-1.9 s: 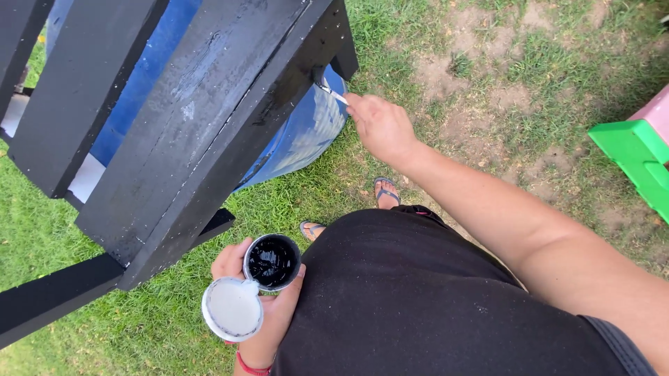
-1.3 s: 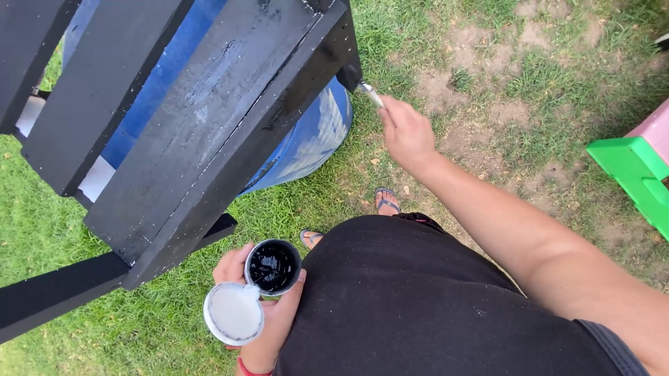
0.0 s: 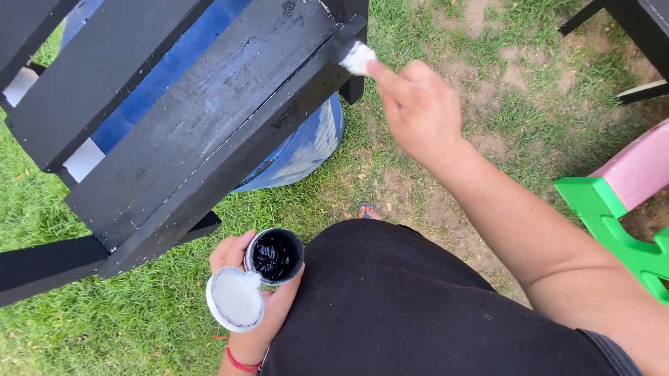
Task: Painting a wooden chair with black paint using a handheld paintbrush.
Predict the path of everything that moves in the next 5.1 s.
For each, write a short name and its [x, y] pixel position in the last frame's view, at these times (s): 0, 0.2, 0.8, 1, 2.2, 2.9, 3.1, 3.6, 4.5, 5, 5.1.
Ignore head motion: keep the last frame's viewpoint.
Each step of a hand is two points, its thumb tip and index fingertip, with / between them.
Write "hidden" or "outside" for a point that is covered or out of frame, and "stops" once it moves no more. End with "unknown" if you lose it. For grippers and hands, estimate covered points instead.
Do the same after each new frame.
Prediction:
paintbrush with pale handle: [361, 60] [367, 44] [353, 51] [333, 74] [288, 102] [180, 111] [228, 39] [138, 99] [159, 79] [104, 203] [66, 233]
black paint jar with white flip lid: [273, 258] [269, 261] [233, 260] [221, 260] [175, 265] [181, 262] [170, 266] [166, 264] [159, 280] [154, 298] [151, 301]
left hand: [298, 262]/[252, 235] [293, 262]/[246, 237] [252, 274]/[212, 236] [236, 277]/[198, 235] [193, 280]/[151, 241] [196, 278]/[158, 237] [188, 280]/[144, 241] [185, 279]/[137, 242] [177, 297]/[131, 261] [174, 309]/[124, 280] [170, 314]/[124, 283]
right hand: [381, 82]/[373, 64] [380, 52]/[376, 47] [368, 58]/[370, 71] [346, 75]/[343, 76] [301, 111]/[313, 118] [191, 93]/[194, 98] [217, 25]/[234, 9] [125, 73]/[152, 73] [135, 65]/[159, 57] [87, 186]/[126, 192] [60, 213]/[85, 221]

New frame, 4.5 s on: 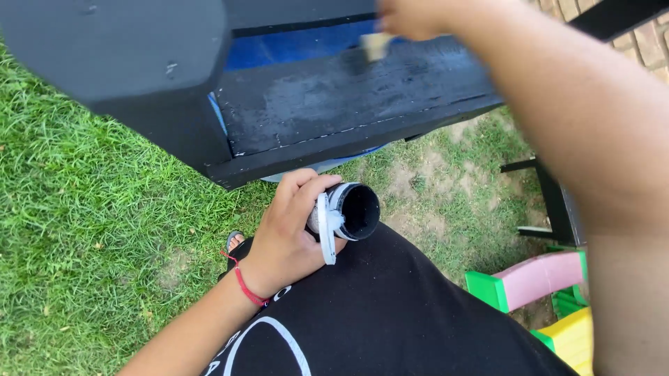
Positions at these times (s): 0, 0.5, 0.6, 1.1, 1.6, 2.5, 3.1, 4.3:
paintbrush with pale handle: [376, 45] [312, 115] [274, 122] [520, 80] [505, 75] [471, 143] [559, 139] hidden
black paint jar with white flip lid: [345, 212] [338, 226] [341, 228] [334, 231] [336, 227] [525, 217] [564, 213] hidden
left hand: [340, 235]/[339, 182] [340, 246]/[327, 196] [343, 249]/[330, 198] [340, 247]/[325, 200] [345, 246]/[328, 194] [537, 242]/[531, 178] [661, 263]/[620, 185] outside
right hand: [377, 24]/[389, 30] [318, 92]/[341, 118] [284, 101]/[311, 123] [555, 75]/[552, 75] [528, 86]/[528, 84] [469, 186]/[457, 181] [578, 194]/[510, 187] unknown

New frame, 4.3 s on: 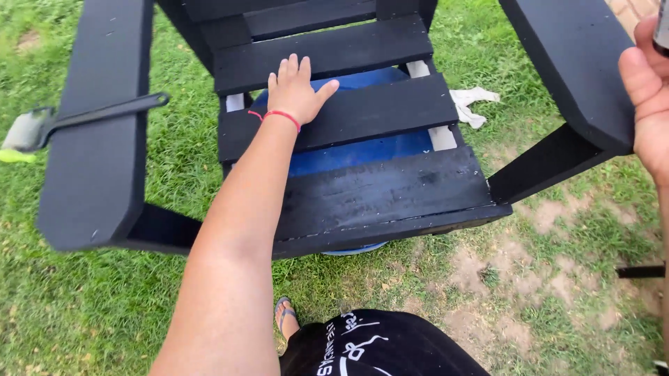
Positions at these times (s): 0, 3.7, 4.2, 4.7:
left hand: [335, 82]/[306, 59] [633, 136]/[620, 149] [431, 334]/[422, 291] outside/[361, 364]

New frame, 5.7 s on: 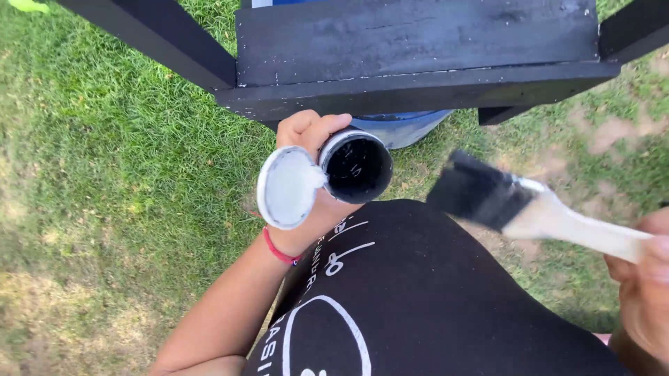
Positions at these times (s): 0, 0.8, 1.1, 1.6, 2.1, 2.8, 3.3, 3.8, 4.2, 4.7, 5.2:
paintbrush with pale handle: [549, 216] [429, 178] [413, 163] [399, 180] [469, 157] [473, 180] [454, 173] [295, 165] [231, 160] [241, 141] [243, 140]
black paint jar with white flip lid: [352, 165] [375, 150] [365, 152] [368, 171] [375, 145] [296, 192] [297, 201] [185, 207] [104, 217] [110, 214] [112, 215]
left hand: [376, 176]/[346, 122] [384, 160]/[359, 103] [376, 164]/[338, 108] [357, 192]/[354, 116] [380, 174]/[359, 109] [324, 214]/[291, 164] [328, 222]/[297, 178] [214, 229]/[187, 184] [136, 236]/[108, 200] [134, 232]/[115, 197] [138, 225]/[116, 194]
right hand: [645, 249]/[631, 242] [428, 201]/[454, 180] [414, 181]/[430, 167] [429, 200]/[412, 191] [518, 160]/[521, 144] [475, 209]/[470, 188] [470, 197]/[458, 184] [305, 186]/[298, 173] [232, 177]/[231, 166] [240, 159]/[244, 151] [249, 159]/[246, 150]

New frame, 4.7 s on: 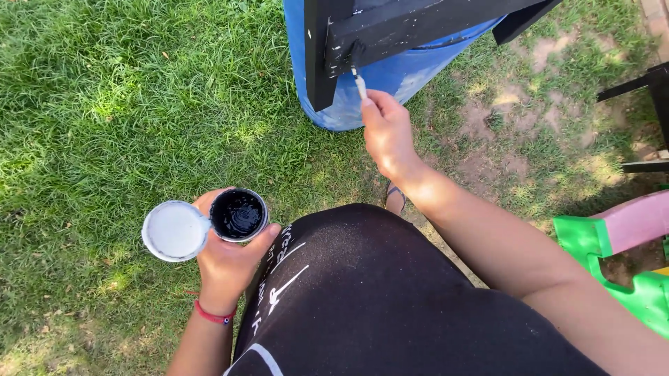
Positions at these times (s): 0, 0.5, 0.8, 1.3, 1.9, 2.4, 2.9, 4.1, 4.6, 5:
paintbrush with pale handle: [359, 81] [371, 74] [431, 69] [370, 80] [402, 41] [438, 47] [403, 53] [668, 39] [629, 7] [625, 12]
black paint jar with white flip lid: [238, 215] [247, 213] [253, 218] [254, 217] [270, 206] [270, 205] [279, 198] [417, 137] [370, 140] [364, 140]
left hand: [278, 225]/[234, 194] [291, 209]/[235, 190] [295, 210]/[237, 192] [296, 215]/[243, 192] [306, 218]/[263, 187] [306, 215]/[265, 186] [316, 212]/[276, 179] [444, 168]/[422, 113] [407, 168]/[371, 123] [401, 167]/[361, 117]
right hand: [367, 100]/[358, 96] [386, 92]/[371, 87] [425, 93]/[412, 83] [384, 94]/[371, 91] [420, 65]/[412, 58] [443, 70]/[434, 73] [402, 80]/[391, 84] outside [634, 18]/[629, 2] [623, 23]/[626, 11]

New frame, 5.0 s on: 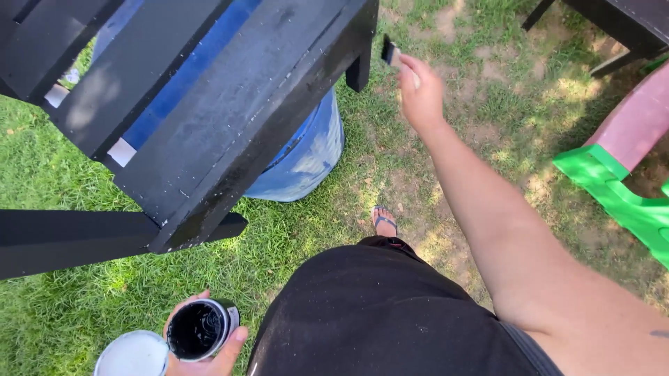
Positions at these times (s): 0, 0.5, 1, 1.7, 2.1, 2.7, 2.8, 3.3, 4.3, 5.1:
paintbrush with pale handle: [398, 61] [386, 61] [382, 52] [406, 45] [400, 38] [384, 49] [383, 44] [393, 40] [346, 94] [344, 215]
black paint jar with white flip lid: [202, 329] [200, 326] [195, 332] [202, 331] [202, 330] [212, 328] [211, 329] [217, 329] [229, 336] [204, 354]
left hand: [246, 330]/[202, 300] [244, 327]/[200, 300] [240, 331]/[200, 304] [242, 334]/[203, 305] [244, 332]/[202, 305] [250, 332]/[207, 304] [250, 333]/[208, 304] [255, 333]/[214, 304] [268, 336]/[228, 314] [224, 360]/[168, 341]
right hand: [401, 71]/[400, 57] [390, 73]/[382, 67] [385, 56]/[382, 56] [413, 58]/[409, 43] [407, 55]/[402, 41] [392, 55]/[383, 41] [392, 54]/[385, 40] [399, 53]/[394, 36] [360, 106]/[350, 103] [376, 227]/[367, 225]

